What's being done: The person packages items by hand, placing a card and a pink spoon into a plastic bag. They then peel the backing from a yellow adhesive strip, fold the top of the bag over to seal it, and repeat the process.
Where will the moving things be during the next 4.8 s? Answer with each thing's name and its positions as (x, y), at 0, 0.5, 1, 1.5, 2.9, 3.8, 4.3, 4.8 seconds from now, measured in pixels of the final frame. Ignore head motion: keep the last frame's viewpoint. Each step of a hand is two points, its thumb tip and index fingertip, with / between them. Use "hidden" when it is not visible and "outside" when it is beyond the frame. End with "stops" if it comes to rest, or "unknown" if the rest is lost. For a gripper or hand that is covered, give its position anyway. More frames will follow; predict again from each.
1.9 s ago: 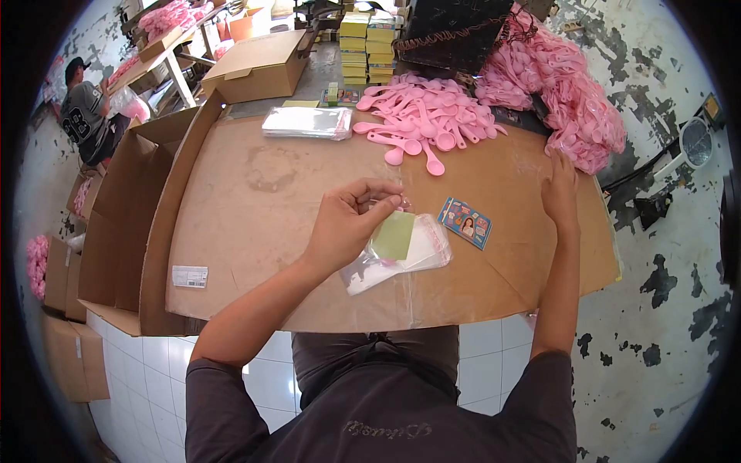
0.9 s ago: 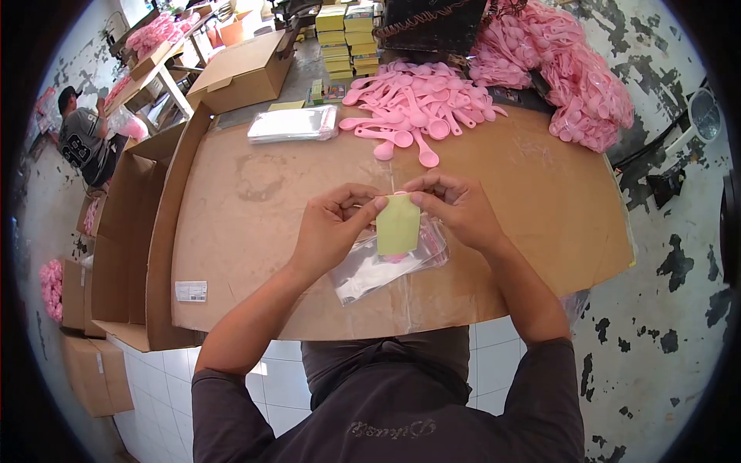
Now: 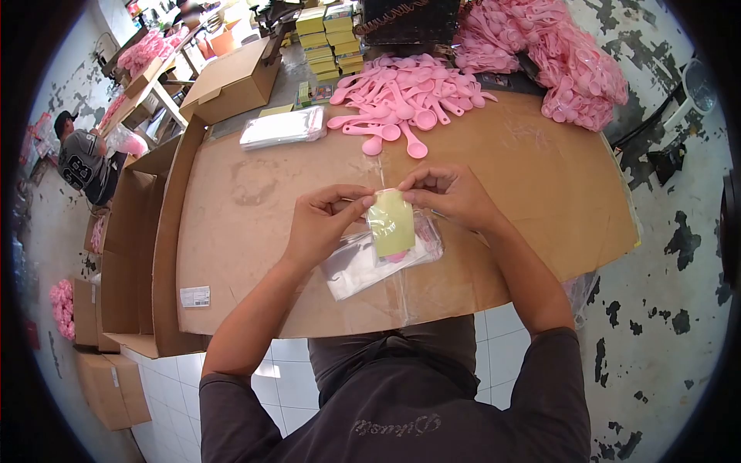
clear bag packed with card and pink spoon: (391, 225) (380, 215) (139, 201) hidden hidden hidden hidden hidden
blue picture card with yellow back: hidden hidden (456, 204) (457, 195) (404, 214) (370, 230) (381, 238) (374, 256)
clear plastic bag: hidden hidden (381, 253) (385, 245) (382, 248) (374, 227) (380, 241) (372, 251)
pink plastic spoon: (412, 141) (412, 141) (412, 141) (412, 141) (412, 141) (411, 144) (403, 174) (372, 251)
left hand: (367, 201)/(372, 191) (365, 201)/(367, 191) (308, 219)/(313, 201) (386, 230)/(383, 217) (389, 219)/(392, 201) (374, 204)/(379, 196) (385, 213)/(389, 198) (384, 214)/(395, 199)
right hand: (408, 197)/(401, 190) (401, 214)/(389, 191) (467, 197)/(468, 179) (459, 184)/(454, 177) (408, 208)/(397, 183) (419, 152)/(416, 139) (404, 169)/(408, 127) (402, 195)/(390, 190)

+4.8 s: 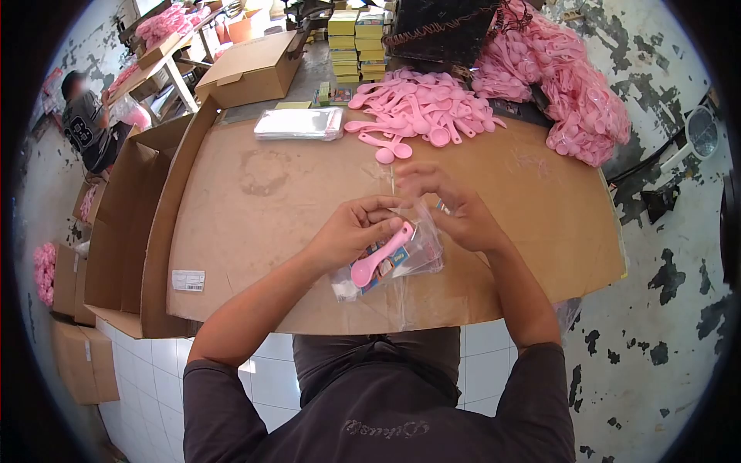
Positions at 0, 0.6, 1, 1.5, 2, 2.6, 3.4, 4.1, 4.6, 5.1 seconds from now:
blue picture card with yellow back: (384, 259) (402, 250) (386, 270) (388, 248) (391, 247) (398, 238) (400, 238) (191, 153) hidden hidden
clear plastic bag: (382, 255) (400, 246) (385, 266) (386, 244) (391, 245) (398, 239) (401, 240) (198, 154) hidden hidden
pink plastic spoon: (381, 255) (395, 222) hidden hidden hidden hidden hidden (220, 155) hidden hidden
blue picture card with yellow back: (460, 226) (460, 226) (460, 226) (460, 226) (460, 226) (460, 226) (460, 226) (460, 226) (467, 213) (439, 230)
left hand: (398, 221)/(408, 208) (398, 225)/(405, 190) (387, 227)/(391, 208) (376, 204)/(384, 193) (380, 206)/(380, 180) (381, 201)/(383, 182) (379, 210)/(386, 204) (175, 188)/(208, 156) (401, 237)/(397, 223) (394, 225)/(391, 221)
right hand: (420, 205)/(409, 198) (422, 195)/(419, 183) (393, 214)/(398, 205) (551, 172)/(550, 161) (405, 226)/(399, 203) (410, 212)/(401, 199) (418, 212)/(411, 204) (467, 205)/(469, 183) (472, 208)/(472, 196) (451, 223)/(450, 214)

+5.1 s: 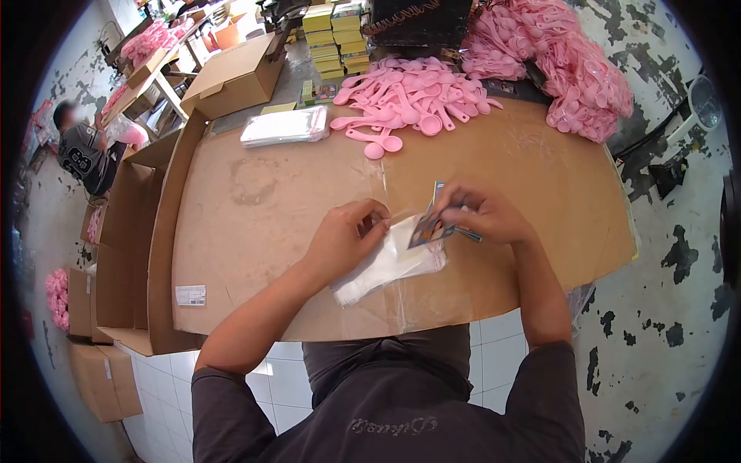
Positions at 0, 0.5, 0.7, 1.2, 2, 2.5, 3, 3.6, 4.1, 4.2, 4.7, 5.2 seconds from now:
blue picture card with yellow back: (431, 229) (440, 186) (439, 184) (426, 201) (368, 239) (365, 245) (373, 247) (365, 251) (363, 268) (366, 271) (356, 265) (357, 234)
clear plastic bag: (380, 257) (368, 251) (373, 251) (375, 257) (369, 244) (367, 247) (374, 252) (368, 253) (368, 263) (370, 266) (362, 261) (366, 227)
pink plastic spoon: (380, 140) (380, 140) (380, 140) (380, 140) (380, 140) (417, 157) (421, 171) (428, 191) (402, 212) (398, 223) (366, 255) (372, 220)
pink plastic spoon: (375, 148) (375, 148) (375, 148) (375, 148) (375, 148) (397, 158) (390, 158) stops
left hand: (386, 225)/(383, 221) (383, 211)/(379, 187) (390, 220)/(387, 191) (389, 223)/(386, 188) (368, 210)/(372, 192) (369, 218)/(375, 204) (374, 221)/(381, 202) (372, 221)/(382, 205) (377, 229)/(390, 227) (378, 235)/(387, 235) (375, 229)/(392, 226) (350, 206)/(367, 183)
right hand: (445, 218)/(443, 209) (450, 175)/(447, 168) (450, 172)/(448, 161) (435, 191)/(433, 177) (398, 169)/(393, 164) (413, 167)/(411, 158) (417, 174)/(407, 158) (434, 199)/(445, 183) (408, 214)/(397, 180) (408, 217)/(381, 171) (395, 233)/(362, 205) (379, 206)/(374, 198)

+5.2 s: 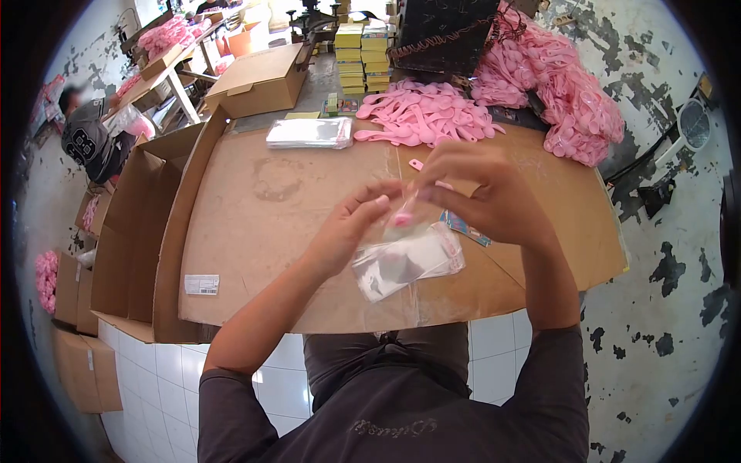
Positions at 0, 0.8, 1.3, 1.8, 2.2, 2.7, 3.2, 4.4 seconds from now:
blue picture card with yellow back: (399, 220) (418, 237) (413, 241) (410, 247) (392, 233) (405, 229) (412, 225) (342, 195)
clear plastic bag: (399, 220) (418, 233) (413, 239) (408, 247) (392, 229) (405, 230) (412, 226) (344, 198)
pink plastic spoon: (403, 215) (420, 206) (408, 229) (398, 250) (390, 264) (401, 258) (411, 253) (364, 233)
left hand: (384, 202)/(397, 185) (415, 203)/(421, 187) (412, 203)/(412, 184) (414, 216)/(416, 188) (390, 199)/(394, 184) (394, 199)/(398, 194) (392, 205)/(395, 199) (327, 206)/(331, 194)
right hand: (425, 195)/(423, 188) (434, 176)/(430, 164) (427, 188)/(430, 176) (428, 184)/(433, 175) (540, 148)/(535, 145) (417, 214)/(409, 201) (427, 200)/(420, 196) (458, 201)/(455, 178)

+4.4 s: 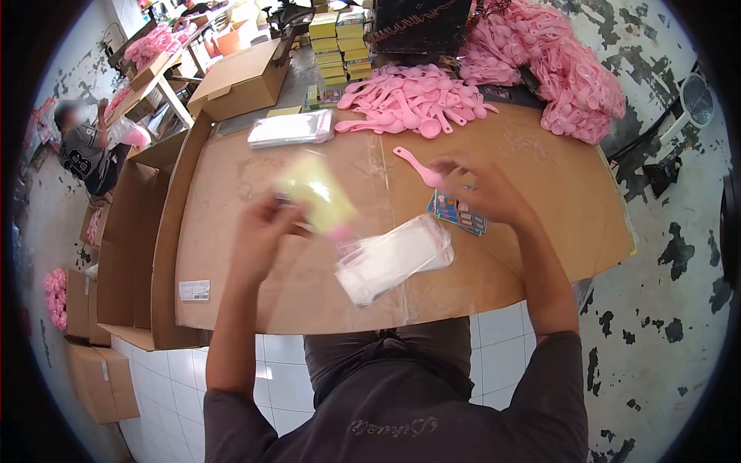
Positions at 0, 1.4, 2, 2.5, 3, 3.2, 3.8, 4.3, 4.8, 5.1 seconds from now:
pink plastic spoon: (419, 168) (419, 168) (419, 168) (394, 158) (400, 160) (404, 169) (371, 235) (365, 231) (377, 184) hidden
blue picture card with yellow back: (459, 212) (430, 233) (425, 203) (382, 222) (380, 220) (387, 228) (386, 238) (375, 229) (381, 199) (370, 234)
clear plastic bag: (394, 259) (380, 245) (386, 249) (379, 237) (377, 232) (383, 236) (382, 236) (380, 229) (383, 194) (371, 230)
left hand: (299, 207)/(305, 193) (376, 196)/(373, 182) (394, 212)/(387, 179) (386, 206)/(382, 181) (383, 202)/(384, 182) (388, 207)/(393, 193) (384, 201)/(392, 190) (383, 198)/(392, 183) (391, 210)/(383, 165) (381, 199)/(384, 171)
right hand: (443, 190)/(439, 165) (441, 231)/(434, 227) (436, 198)/(429, 173) (408, 182)/(404, 185) (416, 137)/(412, 113) (424, 150)/(423, 123) (407, 195)/(395, 173) (408, 197)/(405, 186) (404, 169)/(408, 161) (381, 168)/(384, 153)

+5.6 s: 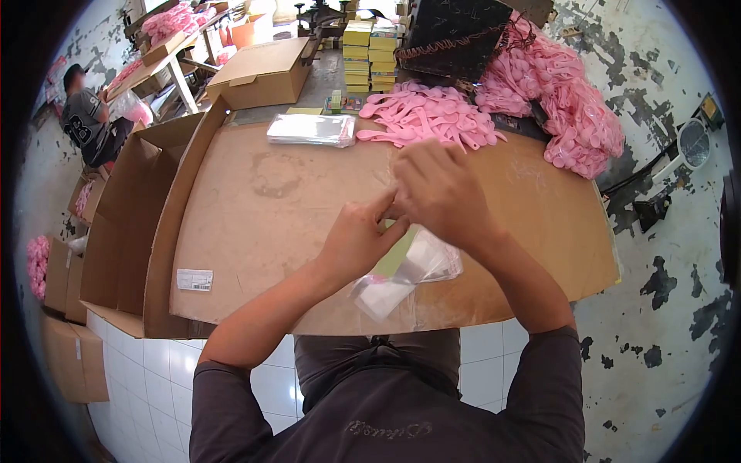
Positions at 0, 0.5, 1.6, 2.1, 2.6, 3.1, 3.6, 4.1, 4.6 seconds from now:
pink plastic spoon: hidden hidden (410, 206) (410, 252) (412, 255) (410, 255) (411, 251) (226, 132) hidden
blue picture card with yellow back: (394, 255) (399, 255) (402, 234) (411, 223) (410, 225) (409, 224) (409, 218) (203, 156) hidden
clear plastic bag: (393, 255) (398, 255) (402, 231) (411, 225) (410, 227) (409, 225) (409, 221) (208, 149) hidden
blue picture card with yellow back: (468, 226) (468, 226) (468, 226) (468, 226) (468, 226) (468, 226) (468, 226) (468, 226) (492, 214)
left hand: (407, 220)/(408, 194) (406, 224)/(410, 196) (405, 199)/(407, 188) (400, 199)/(403, 191) (389, 201)/(399, 193) (396, 195)/(398, 187) (395, 188)/(396, 180) (213, 187)/(225, 166) (409, 250)/(403, 236)
right hand: (406, 188)/(406, 176) (415, 203)/(415, 191) (434, 216)/(428, 198) (431, 199)/(424, 194) (438, 204)/(430, 199) (432, 207)/(426, 189) (426, 221)/(416, 187) (479, 205)/(478, 188) (481, 207)/(481, 195)

